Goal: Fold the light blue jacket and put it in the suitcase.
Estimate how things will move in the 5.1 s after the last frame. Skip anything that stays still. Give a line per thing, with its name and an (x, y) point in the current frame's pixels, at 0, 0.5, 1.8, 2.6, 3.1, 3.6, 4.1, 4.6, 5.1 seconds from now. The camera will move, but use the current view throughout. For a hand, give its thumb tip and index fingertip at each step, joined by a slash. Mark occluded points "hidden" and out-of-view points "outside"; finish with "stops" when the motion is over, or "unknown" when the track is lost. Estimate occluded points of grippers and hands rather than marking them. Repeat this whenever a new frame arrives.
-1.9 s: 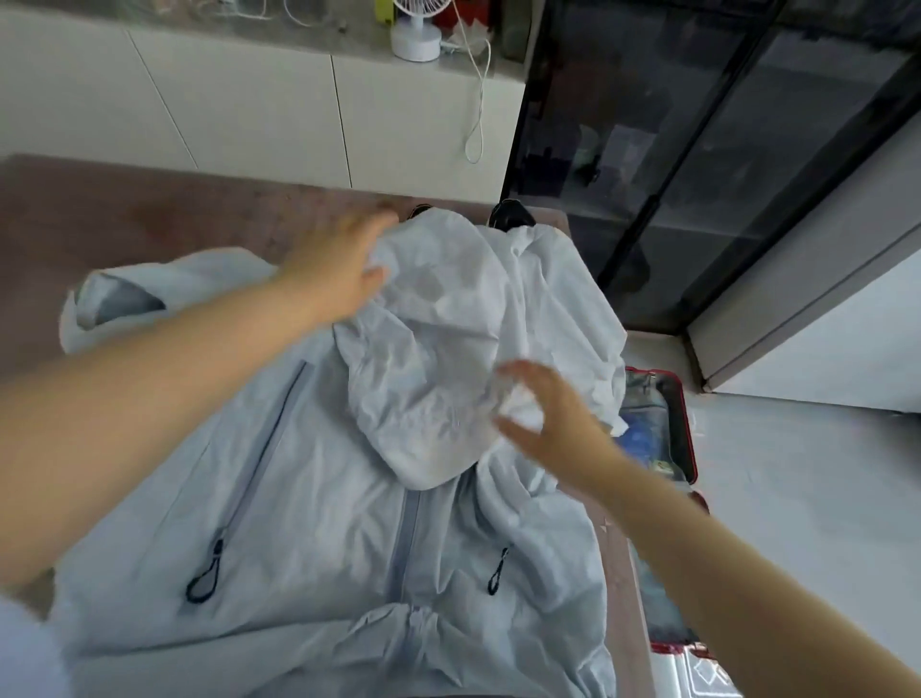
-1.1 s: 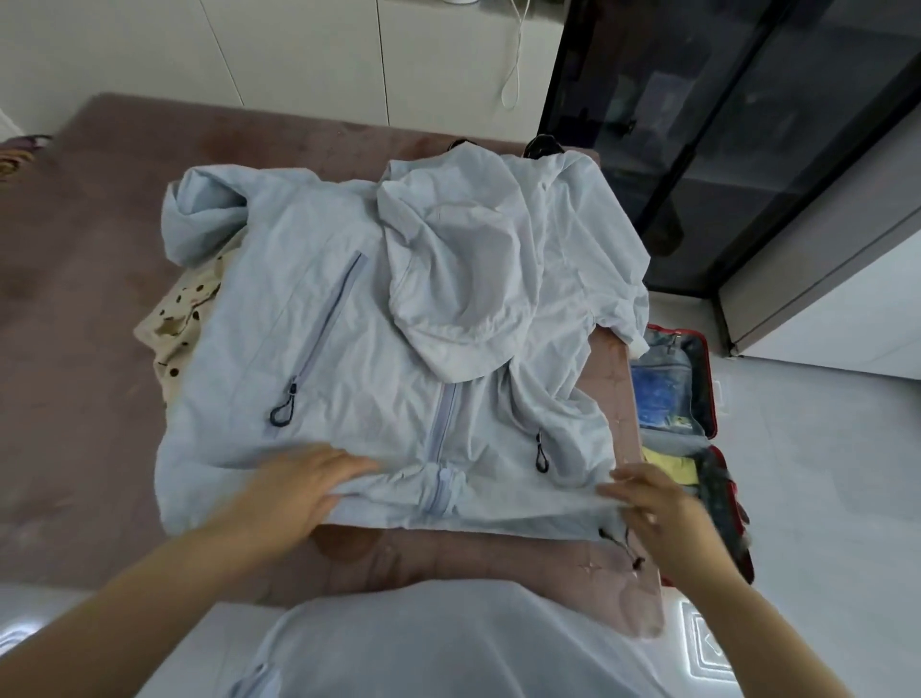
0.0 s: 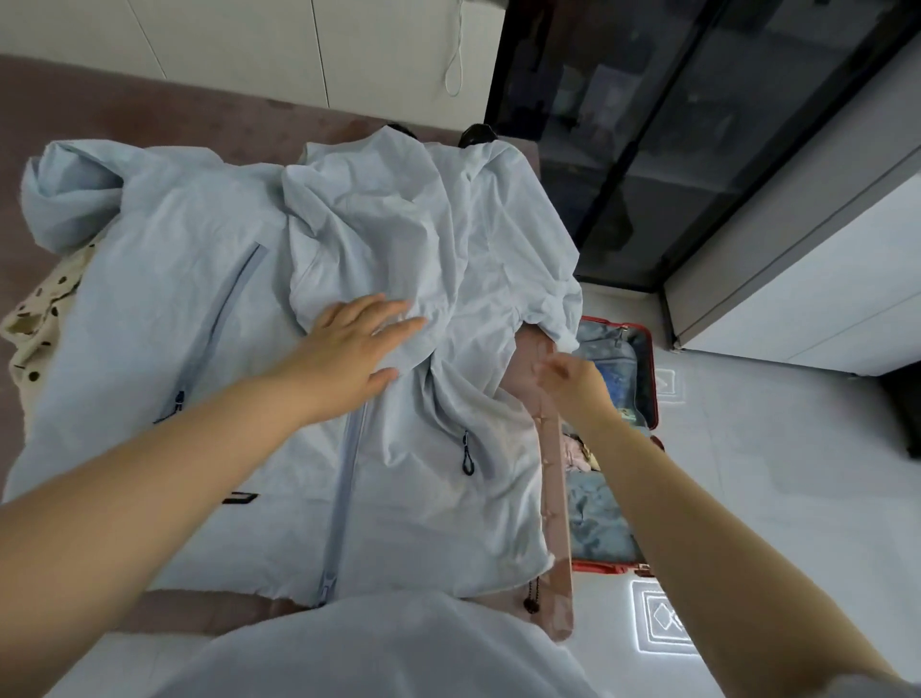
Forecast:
light blue jacket: (324, 367) (338, 359) (353, 365) (331, 371) (343, 361) (328, 355) (330, 359) (305, 369) (257, 333)
left hand: (404, 363)/(423, 310) (436, 353)/(443, 315) (464, 215)/(470, 219) (266, 168)/(281, 144) (246, 127)/(226, 75) (192, 160)/(174, 146) (142, 192)/(111, 153) (103, 195)/(45, 185) outside
right hand: (539, 371)/(532, 377) (563, 269)/(585, 277) (497, 342)/(474, 322) (456, 258)/(435, 218) (490, 220)/(485, 217) (491, 259)/(506, 234) (531, 349)/(520, 301) (273, 323)/(264, 261) (264, 255)/(275, 203)

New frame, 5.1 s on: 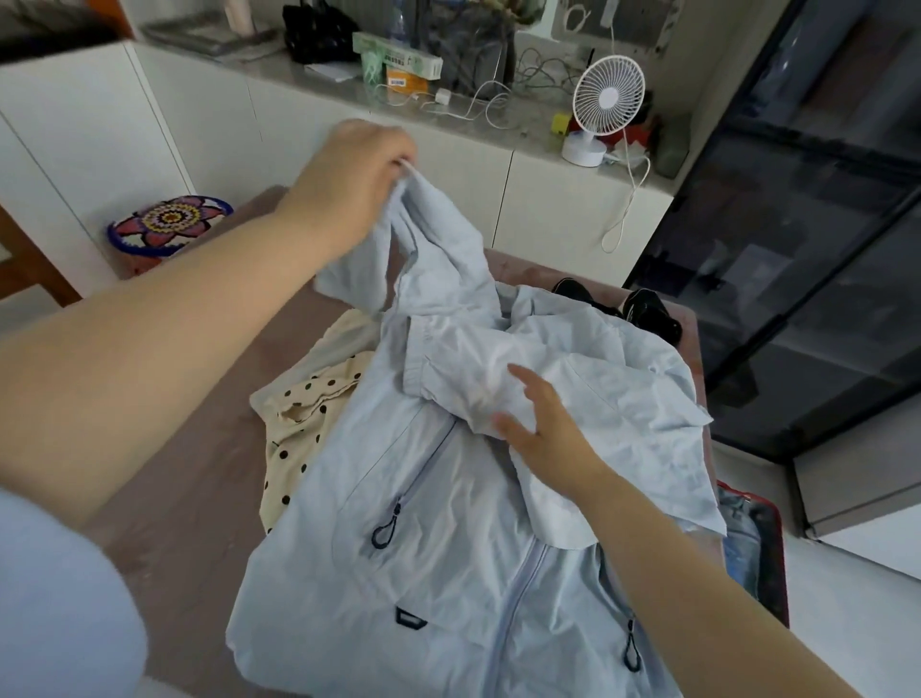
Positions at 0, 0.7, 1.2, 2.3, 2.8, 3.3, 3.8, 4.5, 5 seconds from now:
light blue jacket: (475, 482) (493, 520) (492, 555) (512, 498) (502, 494) (497, 494) (492, 488) (497, 479) (494, 515)
left hand: (390, 157)/(404, 156) (422, 396)/(414, 345) (588, 501)/(609, 469) (367, 297)/(389, 270) (423, 292)/(434, 290) (363, 378)/(395, 364) (482, 293)/(468, 295) (475, 265)/(445, 283) unknown
right hand: (493, 409)/(505, 362) (541, 479)/(544, 481) (560, 495)/(533, 453) (829, 429)/(814, 408) (839, 438)/(832, 423) (740, 493)/(721, 485) (693, 488)/(693, 494) (675, 414)/(680, 442) unknown

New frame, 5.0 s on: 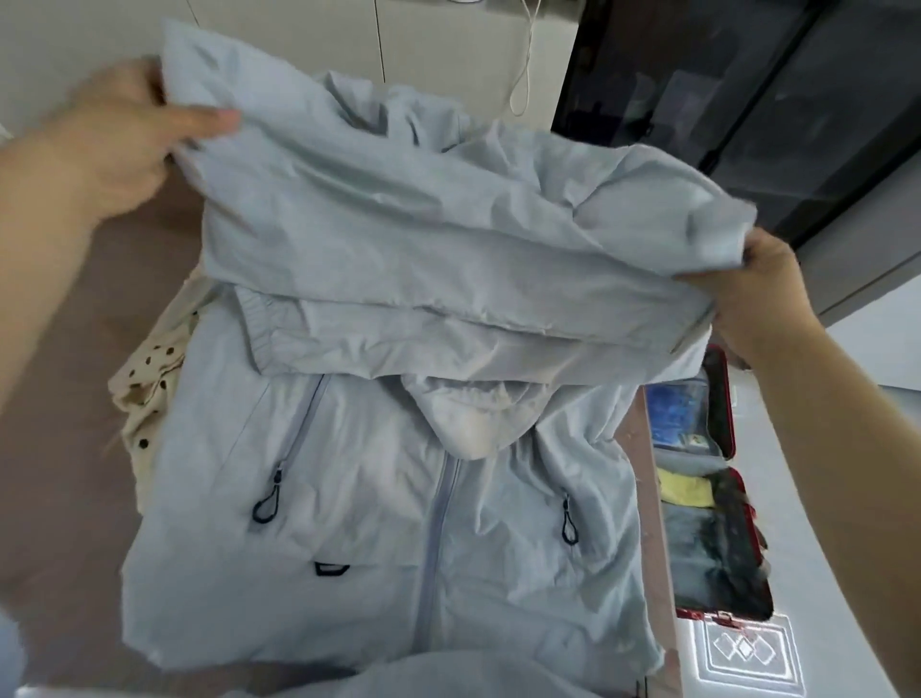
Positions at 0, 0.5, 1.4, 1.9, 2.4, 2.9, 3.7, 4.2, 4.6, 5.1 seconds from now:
light blue jacket: (402, 454) (399, 501) (396, 539) (395, 561) (389, 512) (373, 491) (437, 531) (477, 611) (422, 608) (407, 603)

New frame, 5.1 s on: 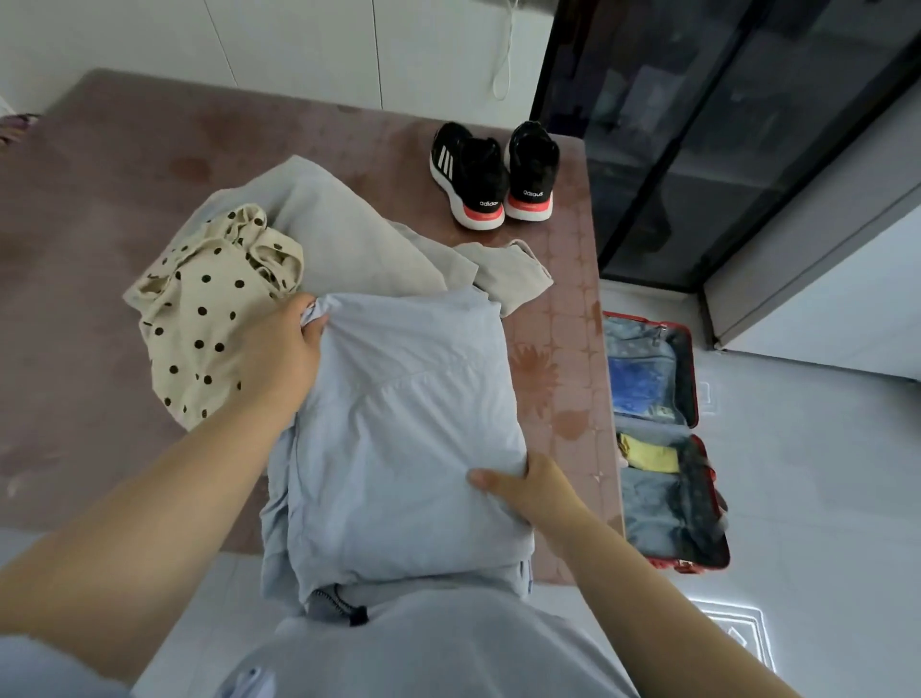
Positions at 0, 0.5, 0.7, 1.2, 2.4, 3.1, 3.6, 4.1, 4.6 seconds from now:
light blue jacket: (403, 439) (659, 408) (634, 398) (577, 418) (606, 283) (639, 266) (748, 342) outside outside
left hand: (318, 312)/(311, 312) (502, 313)/(521, 267) (447, 476)/(493, 438) (362, 522)/(451, 445) (468, 278)/(455, 292) (468, 284)/(448, 283) (522, 372)/(463, 380) (576, 430)/(563, 441) (723, 456)/(701, 482)
right hand: (463, 471)/(494, 460) (583, 510)/(611, 446) (627, 575)/(573, 506) (592, 551)/(548, 495) (637, 343)/(635, 357) (601, 349)/(634, 360) (636, 382)/(632, 407) (678, 484)/(672, 507) (870, 494)/(854, 524)

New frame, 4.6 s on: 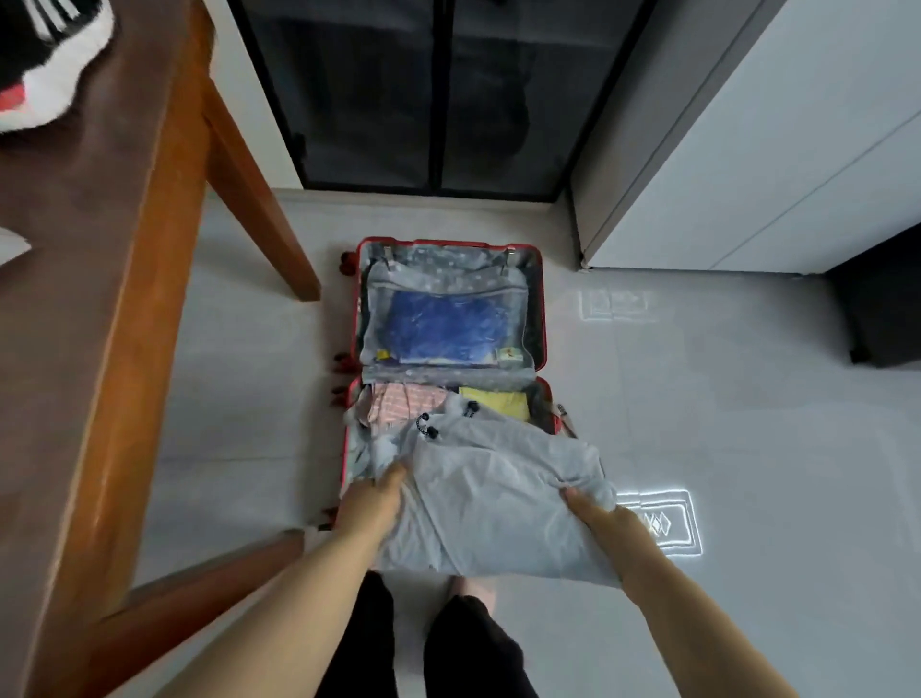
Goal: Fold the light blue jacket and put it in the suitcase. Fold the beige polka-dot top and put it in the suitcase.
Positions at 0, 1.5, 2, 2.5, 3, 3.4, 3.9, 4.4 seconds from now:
light blue jacket: (489, 496) (496, 430) outside stops
left hand: (398, 457)/(392, 488) (494, 419)/(492, 398) (465, 427)/(466, 407) (470, 454)/(462, 419) (108, 514)/(92, 435) outside outside outside
right hand: (559, 480)/(568, 505) (505, 425)/(513, 411) (495, 424)/(507, 405) (485, 432)/(499, 403) (195, 451)/(245, 386) outside outside outside

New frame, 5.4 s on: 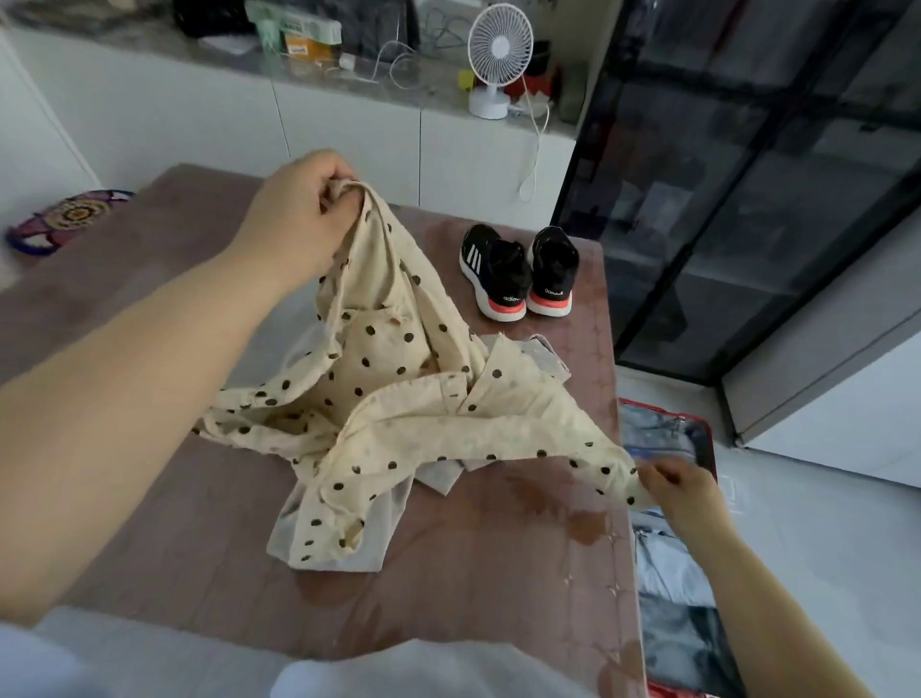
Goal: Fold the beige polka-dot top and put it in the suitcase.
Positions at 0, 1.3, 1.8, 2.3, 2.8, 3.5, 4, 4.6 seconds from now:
beige polka-dot top: (403, 389) (447, 413) (437, 421) (428, 424) (423, 402) (438, 426) (447, 440) (449, 458)
left hand: (352, 186)/(360, 189) (343, 241)/(341, 251) (304, 242)/(297, 247) (404, 447)/(403, 453) (383, 530)/(413, 513) (339, 560)/(386, 525) (318, 318)/(293, 257) (370, 216)/(379, 239)
right hand: (639, 468)/(640, 493) (647, 283)/(641, 296) (604, 293)/(616, 308) (565, 454)/(573, 440) (599, 513)/(571, 453) (506, 608)/(493, 549) (448, 519)/(441, 510) (379, 327)/(412, 296)

